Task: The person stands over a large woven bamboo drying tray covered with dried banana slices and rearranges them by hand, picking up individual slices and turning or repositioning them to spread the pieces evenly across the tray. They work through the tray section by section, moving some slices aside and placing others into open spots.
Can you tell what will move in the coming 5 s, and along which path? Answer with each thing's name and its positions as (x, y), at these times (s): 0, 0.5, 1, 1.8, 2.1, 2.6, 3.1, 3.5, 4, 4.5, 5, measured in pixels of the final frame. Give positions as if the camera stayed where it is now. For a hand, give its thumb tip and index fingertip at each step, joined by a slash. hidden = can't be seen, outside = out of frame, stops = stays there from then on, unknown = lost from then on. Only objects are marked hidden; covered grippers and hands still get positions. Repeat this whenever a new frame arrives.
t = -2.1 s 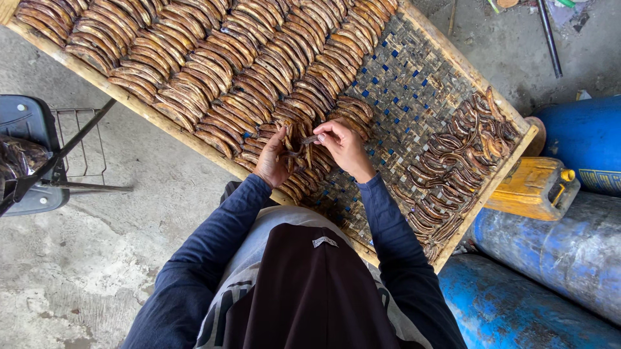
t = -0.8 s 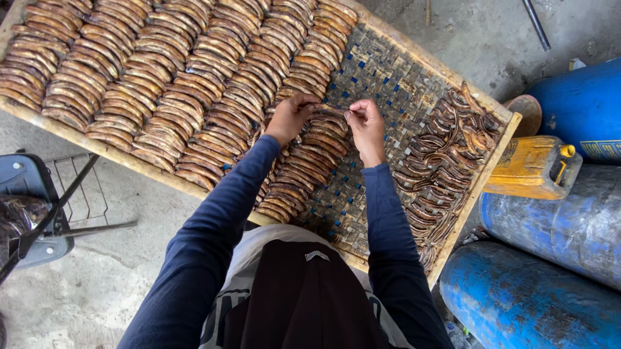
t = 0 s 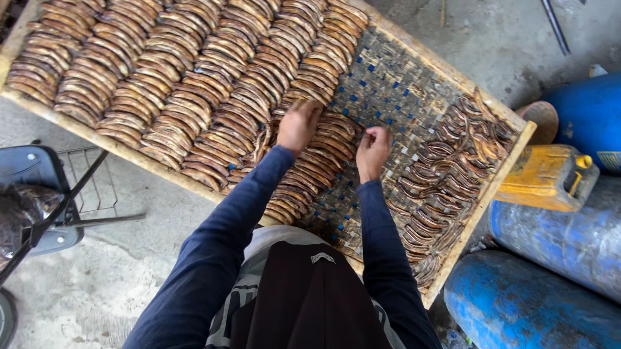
bunch of dried banana slices: (262, 142) (262, 142) (264, 152) (282, 157) (295, 146) (305, 110) (330, 96) (328, 102) (330, 107) (319, 85) (329, 93)
left hand: (313, 114)/(316, 106) (226, 154)/(226, 150) (254, 154)/(256, 151) (287, 148)/(297, 147) (298, 149)/(303, 144) (312, 125)/(310, 115) (324, 111)/(321, 95) (318, 115)/(316, 105) (326, 95)/(330, 104) (325, 104)/(321, 91) (325, 109)/(318, 92)
right hand: (367, 131)/(368, 129) (281, 153)/(291, 129) (282, 151)/(286, 142) (309, 172)/(317, 163) (312, 149)/(316, 140) (343, 117)/(347, 112) (349, 121)/(352, 121) (352, 131)/(353, 129) (334, 115)/(338, 92) (345, 109)/(350, 104) (350, 123)/(355, 121)

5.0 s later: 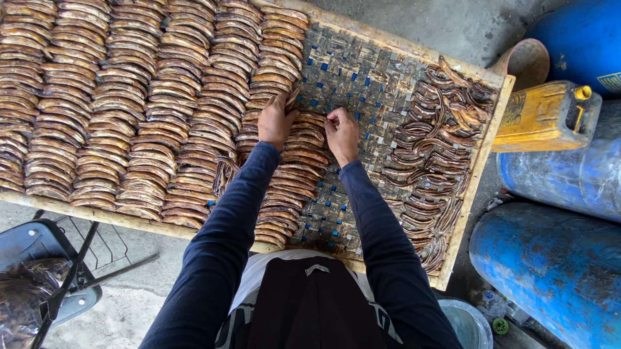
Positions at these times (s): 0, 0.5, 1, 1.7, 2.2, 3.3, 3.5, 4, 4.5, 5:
bunch of dried banana slices: (290, 100) (295, 100) (276, 98) (291, 123) (278, 93) (300, 100) (298, 98) (304, 97) (301, 95) (262, 131)
dried banana slice: hidden hidden hidden (297, 113) (304, 106) (314, 112) stops
left hand: (297, 111)/(286, 97) (299, 112)/(290, 99) (274, 93)/(286, 98) (301, 126)/(308, 123) (292, 103)/(289, 99) (297, 109)/(296, 100) (300, 105)/(297, 95) (308, 103)/(304, 105) (307, 102)/(306, 105) (264, 135)/(271, 130)
right hand: (326, 118)/(330, 116) (327, 120)/(329, 118) (317, 113)/(321, 109) (305, 122)/(307, 98) (319, 113)/(321, 108) (338, 121)/(330, 115) (343, 122)/(338, 114) (332, 108)/(327, 106) (369, 134)/(375, 129) (460, 149)/(461, 141)

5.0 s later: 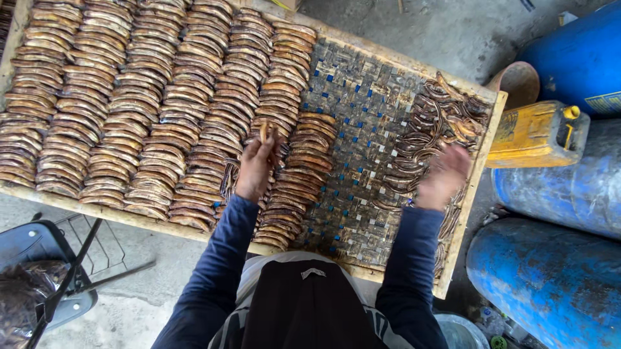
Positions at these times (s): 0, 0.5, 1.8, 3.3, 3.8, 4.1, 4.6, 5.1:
bunch of dried banana slices: (267, 139) (253, 161) (284, 138) hidden hidden hidden hidden hidden
dried banana slice: hidden hidden (312, 144) (310, 115) hidden hidden hidden hidden
left hand: (269, 142)/(276, 138) (253, 163)/(258, 156) (296, 154)/(294, 143) (294, 114)/(291, 104) (301, 114)/(302, 109) (294, 106)/(295, 100) (296, 108)/(297, 103) (252, 113)/(255, 105)
right hand: (457, 161)/(457, 154) (336, 123)/(327, 112) (316, 131)/(319, 127) (327, 117)/(325, 116) (314, 113)/(314, 99) (324, 107)/(323, 100) (327, 113)/(328, 108) (343, 121)/(343, 118)

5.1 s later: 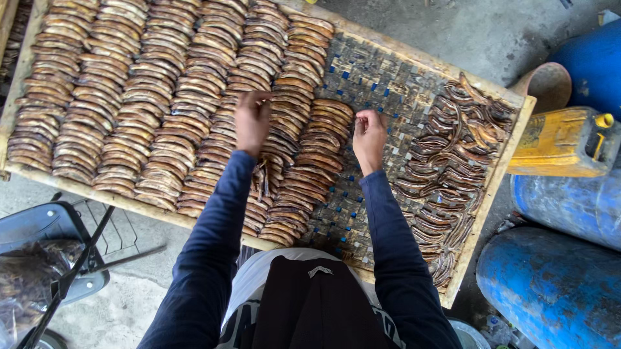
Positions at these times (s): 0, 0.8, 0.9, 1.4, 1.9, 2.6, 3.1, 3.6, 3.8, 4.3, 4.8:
bunch of dried banana slices: (266, 174) (266, 174) (251, 164) (264, 163) (265, 162) (279, 164) (290, 120) (315, 94) (315, 95) (313, 95) (291, 85)
dried banana slice: hidden hidden hidden hidden hidden (308, 152) (322, 125) (333, 105) (332, 107) hidden hidden
left hand: (265, 107)/(269, 98) (238, 171)/(236, 164) (238, 171)/(236, 164) (253, 179)/(264, 177) (269, 155)/(280, 158) (289, 165)/(294, 162) (309, 125)/(307, 122) (320, 101)/(312, 91) (315, 110)/(309, 93) (317, 97)/(316, 103) (313, 93)/(311, 89)
right hand: (357, 118)/(358, 115) (254, 166)/(262, 141) (262, 165)/(264, 149) (272, 153)/(274, 146) (278, 200)/(276, 187) (309, 154)/(307, 137) (340, 128)/(336, 122) (348, 109)/(347, 106) (351, 113)/(348, 110) (333, 107)/(334, 89) (336, 100)/(334, 93)

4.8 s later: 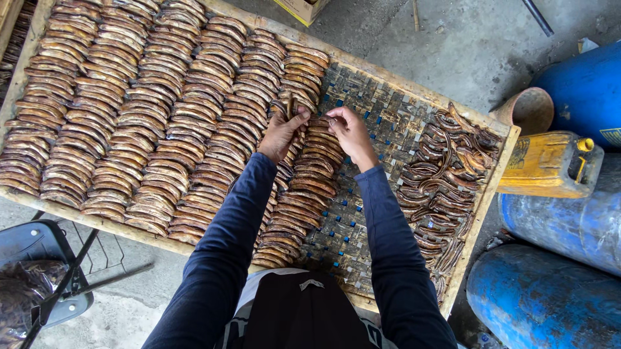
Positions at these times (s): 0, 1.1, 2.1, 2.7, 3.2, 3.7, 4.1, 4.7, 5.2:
bunch of dried banana slices: (286, 108) (296, 107) (290, 103) (308, 105) (306, 128) (293, 94) (306, 99) (302, 111) (314, 132)
dried banana slice: hidden hidden hidden hidden (316, 122) (328, 106) (328, 114) (335, 111) hidden
left hand: (307, 115)/(305, 110) (307, 117)/(299, 114) (309, 114)/(309, 110) (315, 115)/(307, 106) (308, 98)/(323, 126) (314, 104)/(312, 101) (314, 110)/(310, 104) (299, 92)/(309, 100) (309, 96)/(336, 117)
right hand: (330, 122)/(328, 115) (357, 123)/(357, 123) (338, 116)/(340, 113) (349, 125)/(348, 122) (327, 123)/(325, 107) (343, 107)/(344, 102) (344, 117)/(345, 114) (362, 118)/(359, 113) (318, 117)/(321, 109)

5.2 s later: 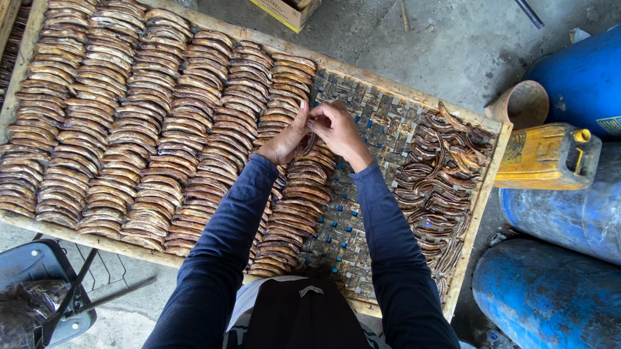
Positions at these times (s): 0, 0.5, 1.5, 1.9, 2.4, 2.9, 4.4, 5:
bunch of dried banana slices: (307, 139) (295, 122) (295, 109) hidden hidden hidden hidden hidden
dried banana slice: hidden hidden hidden (320, 118) (328, 121) (331, 106) (334, 97) (334, 97)
left hand: (299, 104)/(329, 121) (303, 103)/(306, 100) (277, 88)/(297, 91) (310, 108)/(316, 106) (325, 135)/(325, 122) (313, 117)/(316, 114) (204, 206)/(196, 199) (255, 193)/(245, 179)
right hand: (310, 123)/(313, 115) (339, 110)/(337, 108) (325, 131)/(330, 121) (327, 125)/(326, 116) (335, 113)/(336, 106) (347, 106)/(348, 100) (271, 193)/(261, 181) (259, 184)/(253, 177)

